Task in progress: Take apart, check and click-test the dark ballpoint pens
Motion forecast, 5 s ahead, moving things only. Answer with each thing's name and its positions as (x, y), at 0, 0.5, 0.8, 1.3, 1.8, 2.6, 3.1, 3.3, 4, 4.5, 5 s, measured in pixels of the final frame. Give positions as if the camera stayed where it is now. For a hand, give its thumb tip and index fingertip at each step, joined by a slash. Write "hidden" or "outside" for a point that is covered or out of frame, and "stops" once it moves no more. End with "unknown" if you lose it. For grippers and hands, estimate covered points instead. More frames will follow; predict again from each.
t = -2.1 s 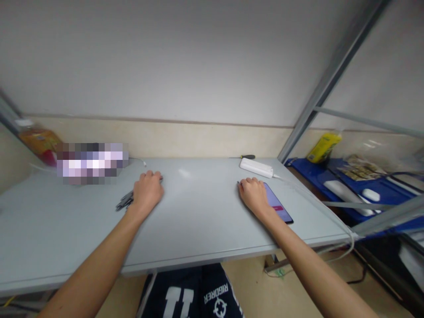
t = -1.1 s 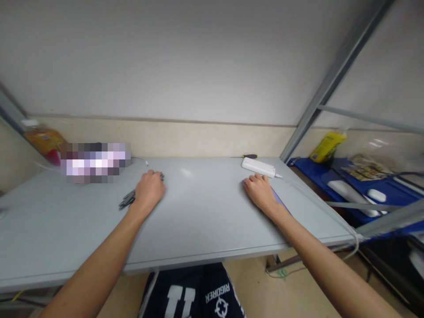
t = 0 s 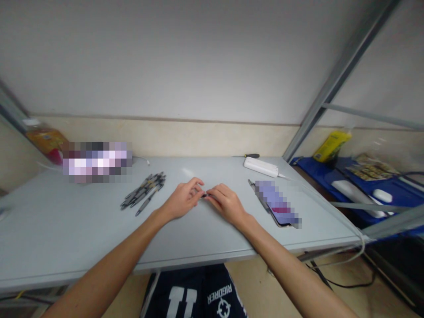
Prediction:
dark ballpoint pen: (201, 193) (209, 183) (206, 189) (205, 189) (201, 200) (210, 188) (208, 191) (209, 192) (207, 184) (206, 181) (206, 181)
left hand: (204, 192)/(205, 187) (196, 185)/(196, 183) (196, 184)/(198, 185) (197, 190)/(204, 181) (193, 192)/(194, 198) (204, 190)/(206, 187) (200, 188)/(200, 197) (200, 186)/(197, 200) (194, 179)/(190, 191) (188, 174)/(185, 185) (187, 174)/(185, 185)
right hand: (208, 197)/(206, 196) (228, 179)/(226, 185) (209, 196)/(210, 187) (206, 200)/(217, 202) (202, 202)/(207, 206) (217, 187)/(218, 190) (216, 189)/(217, 193) (215, 188)/(217, 192) (210, 188)/(215, 189) (217, 182)/(218, 182) (218, 183)/(218, 182)

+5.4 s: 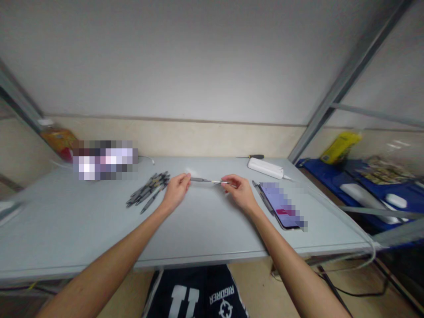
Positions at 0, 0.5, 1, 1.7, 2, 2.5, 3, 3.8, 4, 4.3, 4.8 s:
dark ballpoint pen: (210, 181) (209, 177) (200, 173) (207, 175) (207, 176) (209, 178) (208, 180) (213, 184) (210, 182) (212, 184) (210, 180)
left hand: (191, 174)/(188, 186) (186, 172)/(183, 185) (182, 171)/(179, 183) (185, 171)/(181, 184) (185, 171)/(182, 184) (189, 173)/(186, 187) (192, 174)/(188, 191) (196, 181)/(195, 188) (193, 178)/(192, 186) stops
right hand: (221, 183)/(221, 181) (226, 181)/(226, 176) (235, 172)/(234, 172) (234, 172)/(233, 173) (233, 173)/(232, 173) (229, 177)/(228, 175) (226, 180)/(225, 178) (228, 175)/(225, 185) (223, 182)/(223, 178) (227, 176)/(223, 176) (225, 178)/(222, 187)

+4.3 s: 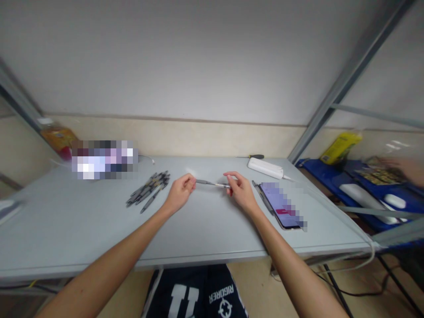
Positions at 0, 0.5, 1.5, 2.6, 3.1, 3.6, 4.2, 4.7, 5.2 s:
dark ballpoint pen: (212, 184) (210, 180) (210, 184) (213, 196) (213, 193) (208, 191) (212, 195) (222, 183) (227, 173)
left hand: (195, 178)/(194, 187) (193, 176)/(192, 187) (195, 178)/(194, 189) (210, 197)/(208, 197) (208, 194)/(208, 194) (204, 190)/(201, 196) (205, 193)/(204, 193) (205, 192)/(207, 185) (198, 189)/(200, 187)
right hand: (227, 176)/(223, 175) (225, 177)/(222, 186) (220, 185)/(219, 192) (215, 193)/(222, 199) (218, 194)/(220, 200) (212, 193)/(215, 196) (214, 192)/(226, 205) (225, 180)/(225, 180) (234, 157)/(229, 164)

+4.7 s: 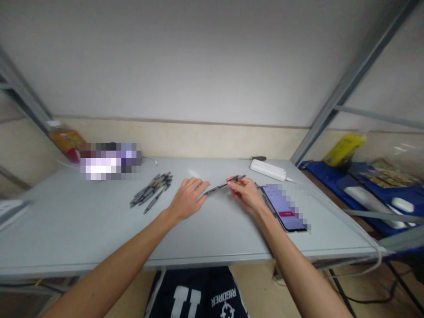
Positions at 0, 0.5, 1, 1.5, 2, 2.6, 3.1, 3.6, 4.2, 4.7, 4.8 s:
dark ballpoint pen: (225, 185) (230, 175) (234, 181) (234, 184) (235, 181) (236, 182) (243, 189) (256, 199) (254, 188) (261, 198) (261, 198)
left hand: (207, 194)/(209, 187) (200, 191)/(202, 188) (200, 192)/(201, 194) (200, 192)/(201, 195) (199, 191)/(201, 195) (199, 191)/(201, 195) (198, 192)/(200, 192) (195, 191)/(197, 191) (186, 186)/(186, 182) (176, 184)/(179, 181) (177, 185)/(181, 181)
right hand: (227, 182)/(227, 181) (236, 158)/(231, 166) (240, 153)/(240, 173) (237, 154)/(240, 174) (241, 153)/(241, 175) (240, 156)/(238, 176) (240, 188)/(239, 187) (255, 192)/(257, 189) (258, 190)/(254, 189) (229, 193)/(227, 193) (220, 194)/(219, 195)

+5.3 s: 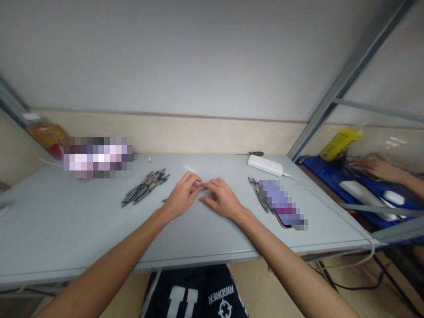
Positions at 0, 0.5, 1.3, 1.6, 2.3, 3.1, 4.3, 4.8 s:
dark ballpoint pen: (193, 187) (215, 180) (213, 187) (208, 188) (212, 198) (210, 192) (211, 189) (211, 185)
left hand: (198, 187)/(201, 184) (199, 183)/(201, 184) (202, 188)/(203, 184) (203, 190)/(204, 188) (211, 198)/(204, 201) (205, 190)/(205, 193) (204, 186)/(204, 191) (198, 179)/(196, 179)
right hand: (203, 198)/(200, 185) (230, 173)/(228, 179) (219, 189)/(218, 193) (212, 190)/(215, 199) (212, 200)/(217, 205) (216, 190)/(218, 194) (213, 191)/(217, 192) (214, 188)/(215, 188)

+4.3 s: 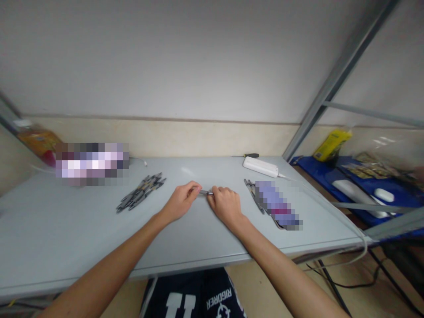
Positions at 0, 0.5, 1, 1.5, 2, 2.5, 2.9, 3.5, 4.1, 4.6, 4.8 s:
dark ballpoint pen: (207, 193) (207, 188) (209, 185) (210, 185) (208, 184) (207, 183) (207, 181) (199, 179) (200, 179) (207, 182) (207, 183)
left hand: (200, 189)/(201, 194) (194, 182)/(192, 182) (194, 183)/(191, 186) (194, 184)/(189, 188) (193, 183)/(189, 187) (193, 182)/(190, 184) (191, 179)/(187, 184) (189, 177)/(185, 182) (189, 177)/(186, 182) (193, 180)/(189, 185) (193, 181)/(189, 185)
right hand: (210, 194)/(214, 195) (211, 191)/(212, 191) (217, 187)/(216, 183) (219, 185)/(220, 181) (219, 181)/(218, 182) (219, 183)/(218, 182) (222, 182)/(223, 176) (232, 178)/(233, 173) (231, 177)/(232, 172) (220, 183)/(219, 177) (218, 184)/(218, 178)

